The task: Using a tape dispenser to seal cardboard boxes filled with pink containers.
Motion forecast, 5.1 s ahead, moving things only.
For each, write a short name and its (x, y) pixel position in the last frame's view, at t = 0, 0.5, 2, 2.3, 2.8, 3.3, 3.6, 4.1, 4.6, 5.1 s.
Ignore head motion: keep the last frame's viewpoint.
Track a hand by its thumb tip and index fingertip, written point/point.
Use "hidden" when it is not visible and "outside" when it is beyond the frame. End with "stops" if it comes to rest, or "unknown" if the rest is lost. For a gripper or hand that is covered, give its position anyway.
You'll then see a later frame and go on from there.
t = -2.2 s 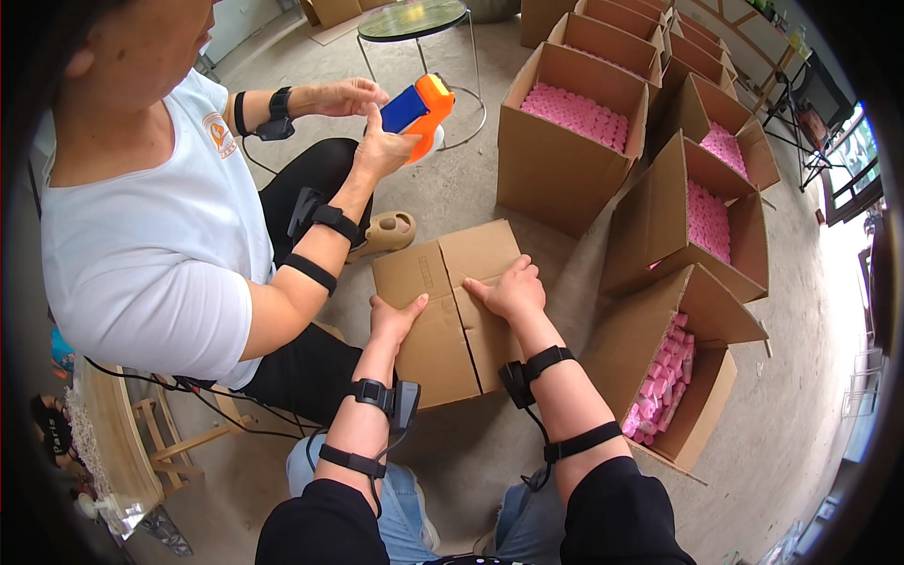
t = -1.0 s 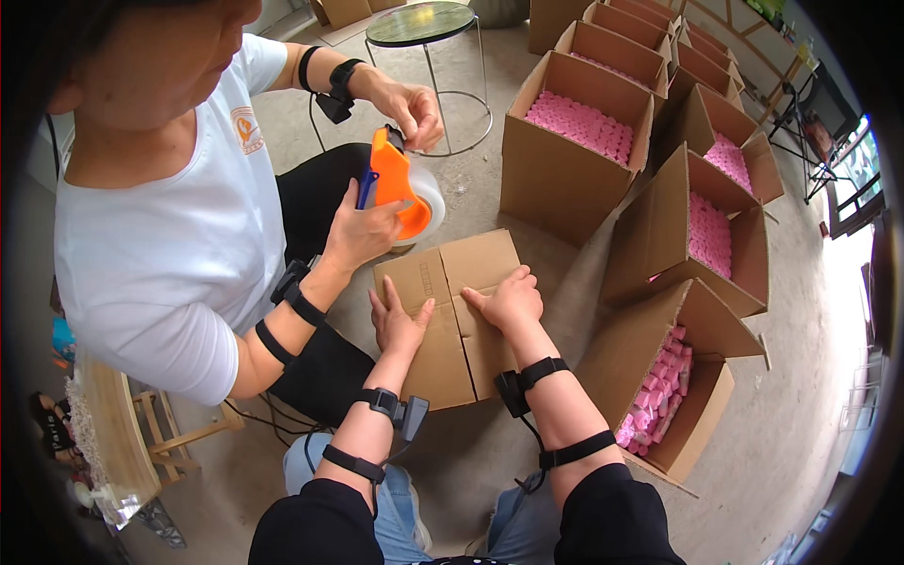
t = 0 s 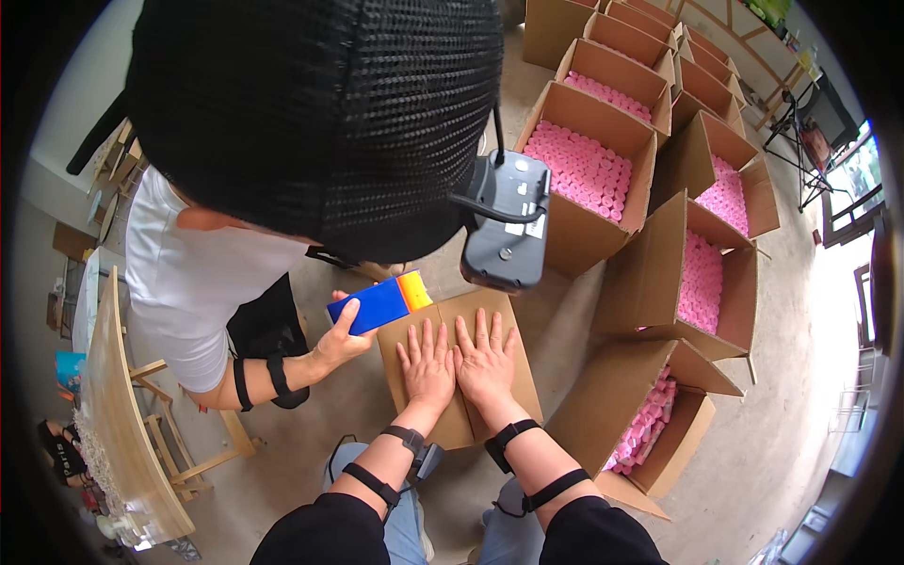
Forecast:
right hand: (457, 351)/(461, 320) (456, 352)/(462, 322) (522, 302)/(534, 296) (529, 279)/(537, 278) (509, 270)/(521, 269) (509, 275)/(523, 273) (509, 274)/(522, 274) (511, 279)/(526, 281) (502, 308)/(514, 287) (468, 346)/(482, 315)

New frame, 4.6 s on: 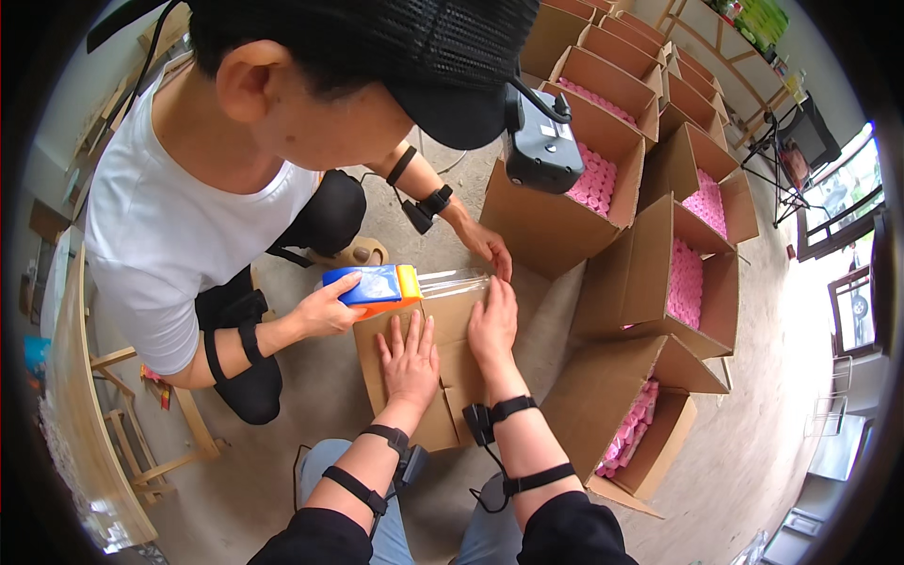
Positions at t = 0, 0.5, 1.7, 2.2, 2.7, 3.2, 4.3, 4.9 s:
right hand: (481, 302)/(494, 280) (445, 340)/(460, 307) stops

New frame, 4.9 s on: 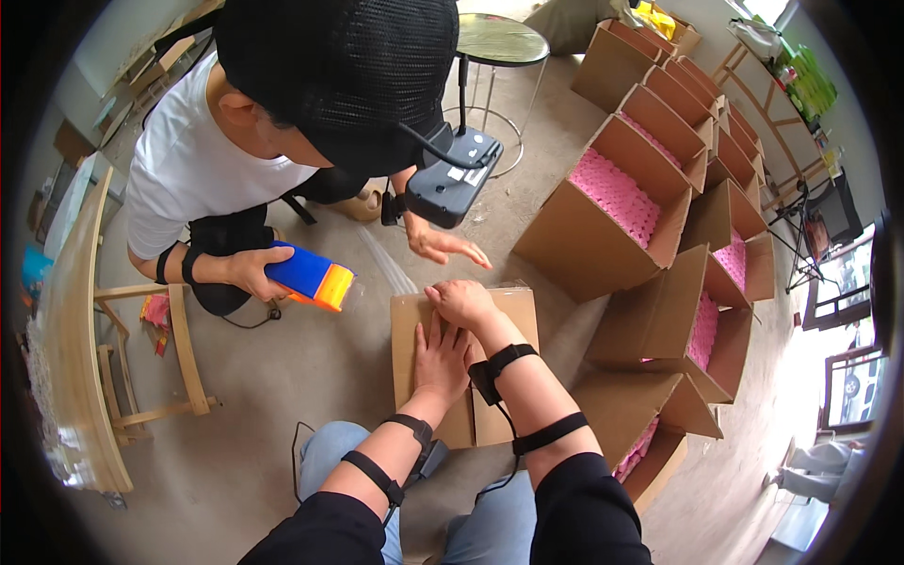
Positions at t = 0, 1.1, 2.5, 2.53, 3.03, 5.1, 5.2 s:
closed cardboard box: (466, 366) (464, 365) (454, 365) (454, 365) (439, 370) (436, 403) (432, 405)
left hand: (468, 350)/(465, 322) (465, 344)/(466, 313) (425, 382)/(386, 366) (425, 383)/(386, 366) (403, 381)/(374, 348) (445, 383)/(455, 359) (442, 382)/(448, 357)
right hand: (437, 297)/(443, 295) (477, 327)/(484, 300) (485, 395)/(526, 378) (484, 394)/(526, 377) (457, 410)/(503, 403) (449, 362)/(469, 322) (447, 365)/(466, 321)

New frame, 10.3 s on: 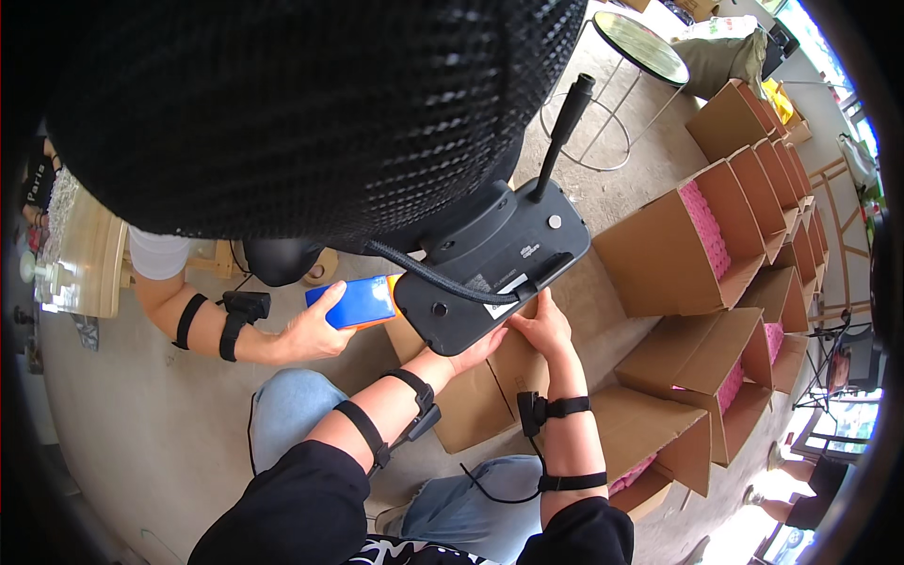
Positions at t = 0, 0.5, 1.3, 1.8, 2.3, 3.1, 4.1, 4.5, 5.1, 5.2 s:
left hand: (503, 331)/(511, 301) (504, 331)/(511, 301) (507, 331)/(515, 301) (509, 332)/(516, 301) (511, 332)/(519, 301) (500, 332)/(508, 302) (503, 330)/(513, 305) (478, 313)/(473, 278) (448, 351)/(393, 340) (453, 347)/(399, 334)
right hand: (504, 315)/(538, 286) (504, 314)/(538, 286) (508, 316)/(541, 287) (509, 317)/(542, 288) (513, 318)/(544, 287) (421, 305)/(416, 292) (524, 316)/(555, 298) (520, 350)/(550, 343) (516, 343)/(547, 334) (519, 343)/(551, 336)

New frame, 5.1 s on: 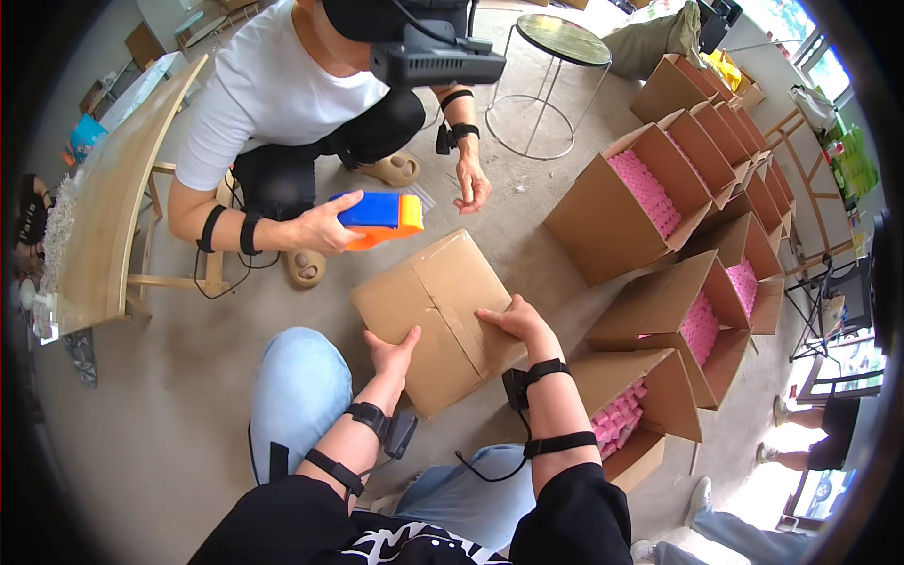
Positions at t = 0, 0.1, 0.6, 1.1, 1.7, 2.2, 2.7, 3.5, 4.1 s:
closed cardboard box: (438, 318) (442, 318) (425, 298) (421, 298) (423, 297) (421, 304) (428, 303) (421, 298) (428, 301)
left hand: (418, 331)/(368, 329) (421, 327)/(374, 323) (399, 287)/(371, 268) (390, 294)/(379, 284) (386, 290)/(374, 275) (388, 294)/(389, 280) (389, 299)/(378, 271) (359, 248)/(390, 240) (380, 247)/(413, 246)
right hand: (478, 315)/(509, 309) (480, 315)/(513, 310) (452, 316)/(487, 325) (449, 317)/(484, 325) (450, 317)/(484, 325) (453, 314)/(491, 317) (448, 319)/(503, 298) (441, 308)/(473, 244) (447, 314)/(502, 289)

